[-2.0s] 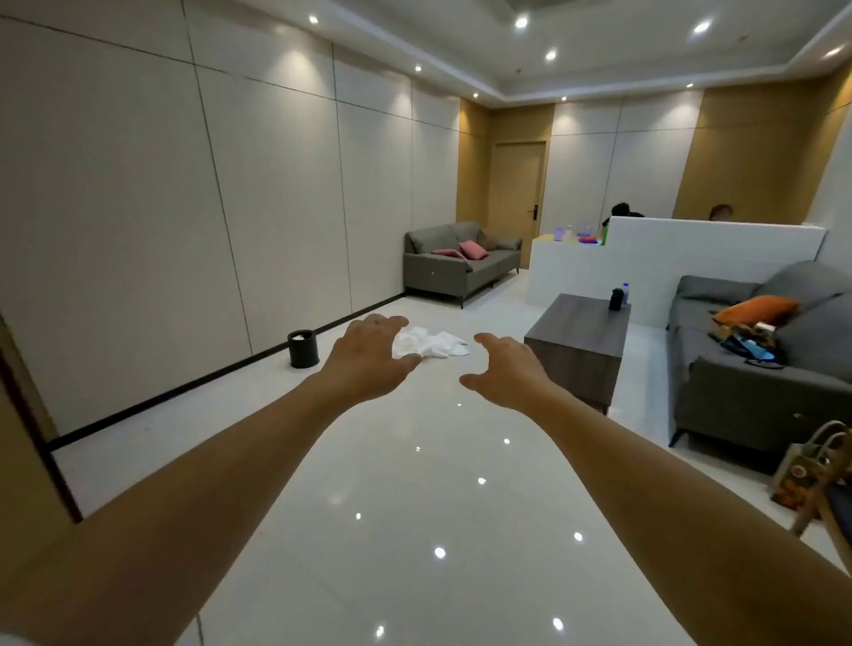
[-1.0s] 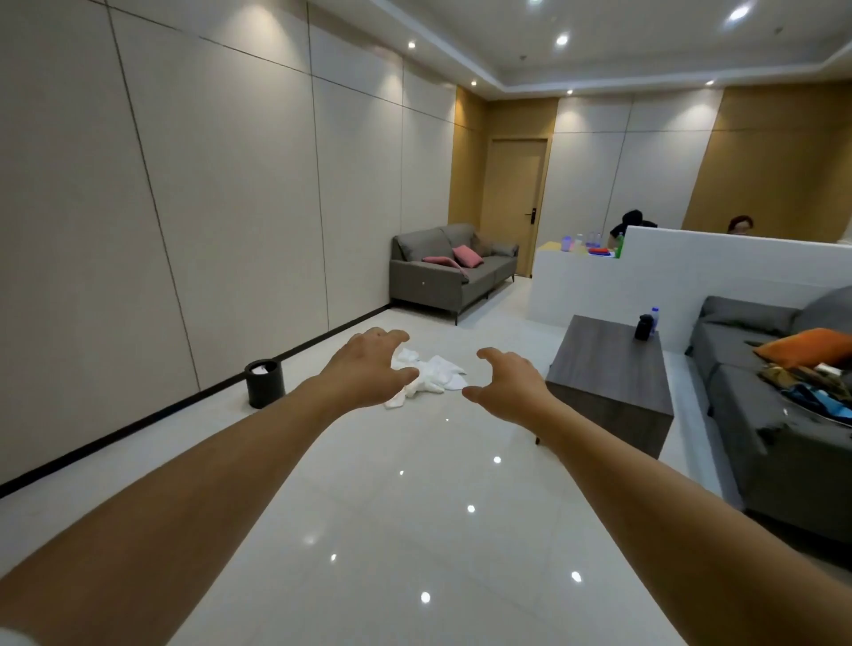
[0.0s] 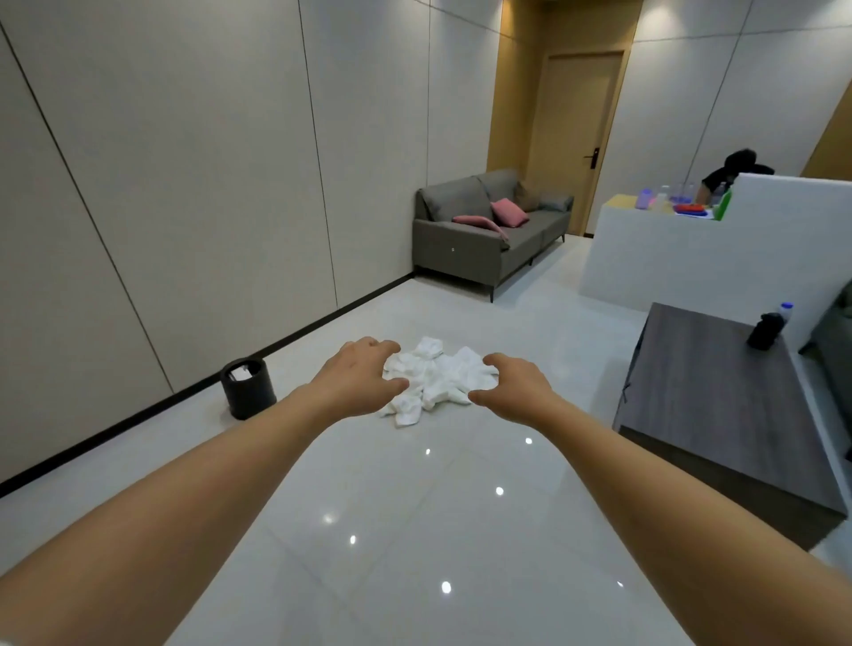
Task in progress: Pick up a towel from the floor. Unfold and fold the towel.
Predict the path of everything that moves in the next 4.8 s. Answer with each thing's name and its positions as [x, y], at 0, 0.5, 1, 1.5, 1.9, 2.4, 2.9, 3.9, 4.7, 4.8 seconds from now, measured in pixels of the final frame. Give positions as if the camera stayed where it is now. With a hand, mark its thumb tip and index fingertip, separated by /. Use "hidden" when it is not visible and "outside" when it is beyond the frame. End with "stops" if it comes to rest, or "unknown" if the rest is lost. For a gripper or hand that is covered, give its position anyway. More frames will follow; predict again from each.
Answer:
white towel: [405, 402] [405, 402] [405, 402] [405, 402] [405, 402] [405, 402] [397, 405] [434, 277] [425, 220] [417, 213]
left hand: [403, 376]/[397, 343] [374, 305]/[370, 292] [391, 301]/[387, 295] [401, 310]/[394, 311] [395, 357]/[392, 358] [391, 410]/[389, 413] [393, 400]/[391, 402] [425, 251]/[434, 248] [411, 164]/[411, 163] [404, 161]/[402, 159]
right hand: [472, 391]/[486, 359] [424, 318]/[434, 303] [421, 315]/[432, 311] [423, 324]/[430, 328] [411, 367]/[416, 373] [403, 415]/[403, 418] [401, 412]/[402, 416] [433, 244]/[430, 240] [433, 178]/[434, 179] [428, 171]/[429, 173]

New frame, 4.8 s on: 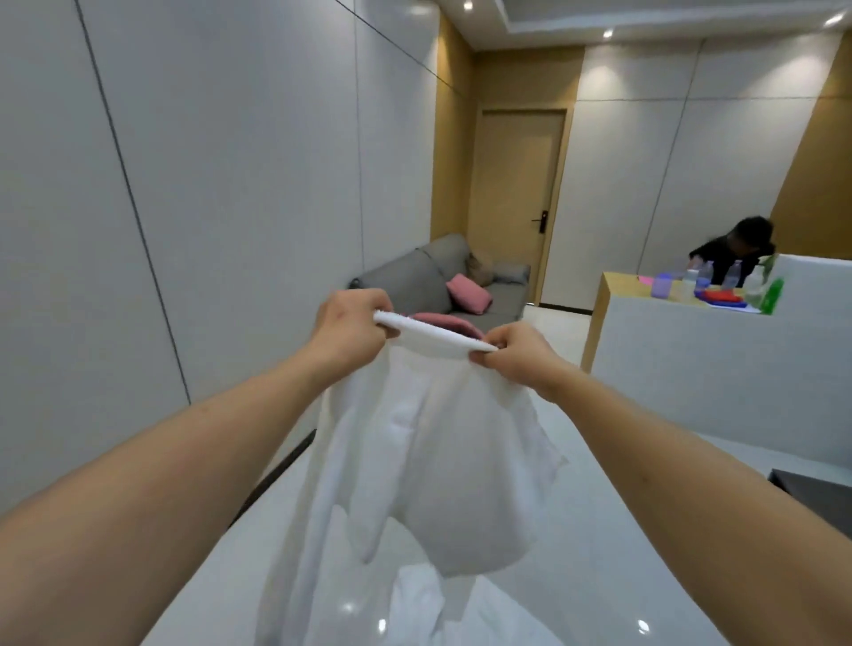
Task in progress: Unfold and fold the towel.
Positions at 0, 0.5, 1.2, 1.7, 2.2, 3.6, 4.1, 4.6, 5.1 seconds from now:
white towel: [426, 453] [371, 450] [415, 584] outside hidden outside outside outside outside
left hand: [389, 329]/[387, 327] [285, 349]/[280, 346] [413, 515]/[371, 450] outside unknown
right hand: [471, 354]/[476, 363] [343, 330]/[346, 336] [453, 451]/[475, 437] outside unknown

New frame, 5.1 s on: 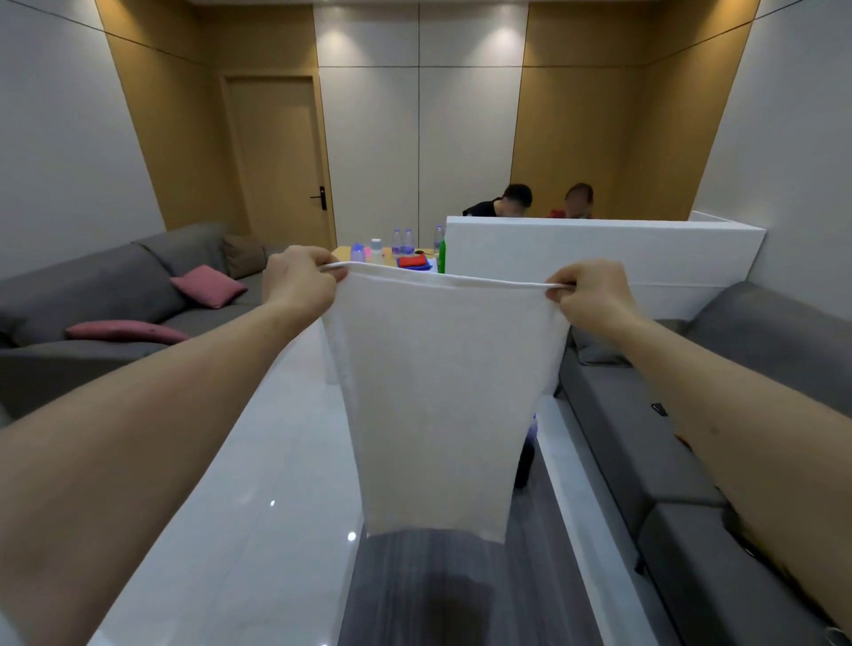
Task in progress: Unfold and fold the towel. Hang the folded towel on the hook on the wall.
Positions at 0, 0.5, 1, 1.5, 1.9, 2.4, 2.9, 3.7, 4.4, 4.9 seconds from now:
white towel: [439, 400] [417, 554] outside outside outside outside outside outside outside hidden
left hand: [339, 261]/[341, 265] [287, 526]/[289, 527] outside outside outside outside outside outside outside unknown
right hand: [555, 289]/[546, 290] [567, 540]/[552, 537] outside outside outside outside outside outside outside unknown

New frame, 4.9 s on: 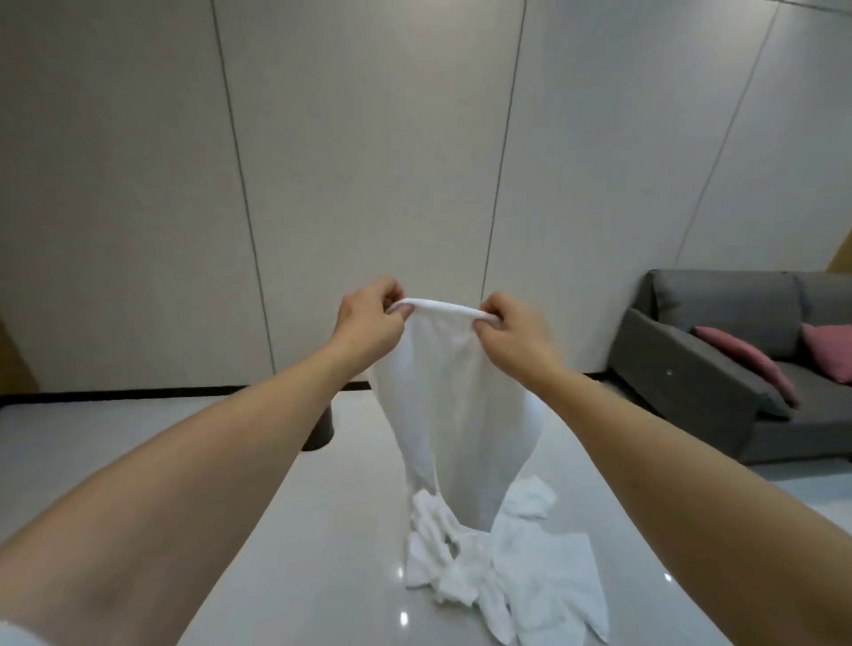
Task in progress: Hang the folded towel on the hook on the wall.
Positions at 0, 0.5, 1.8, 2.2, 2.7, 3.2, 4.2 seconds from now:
white towel: [455, 406] [55, 364] outside hidden hidden hidden hidden
left hand: [405, 302]/[400, 307] outside unknown
right hand: [484, 320]/[480, 323] [73, 256]/[83, 266] unknown

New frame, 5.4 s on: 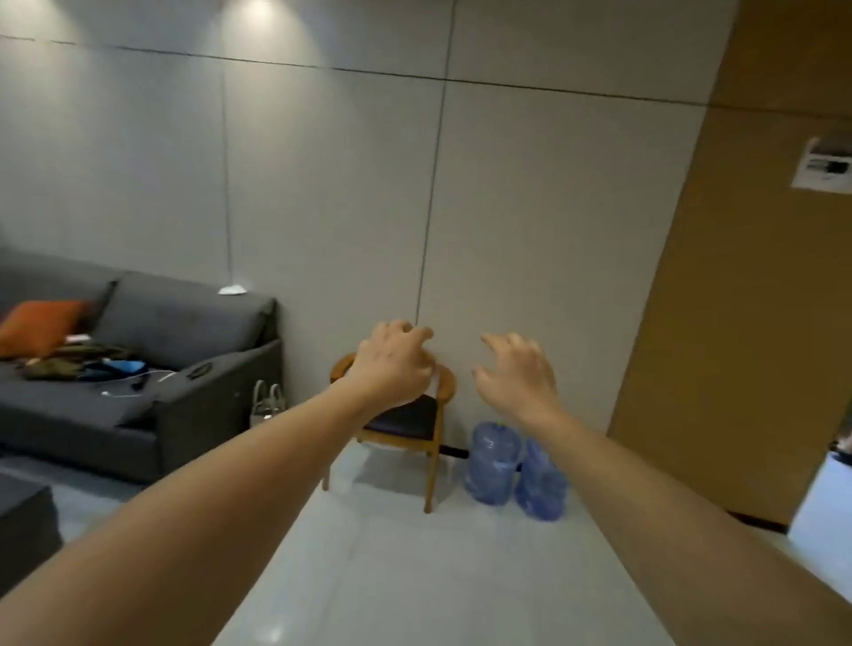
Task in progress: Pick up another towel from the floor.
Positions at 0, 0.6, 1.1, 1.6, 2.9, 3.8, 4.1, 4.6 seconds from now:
left hand: [439, 357]/[431, 327] [42, 358]/[17, 339] outside outside unknown
right hand: [476, 364]/[484, 337] [90, 360]/[95, 336] outside outside unknown

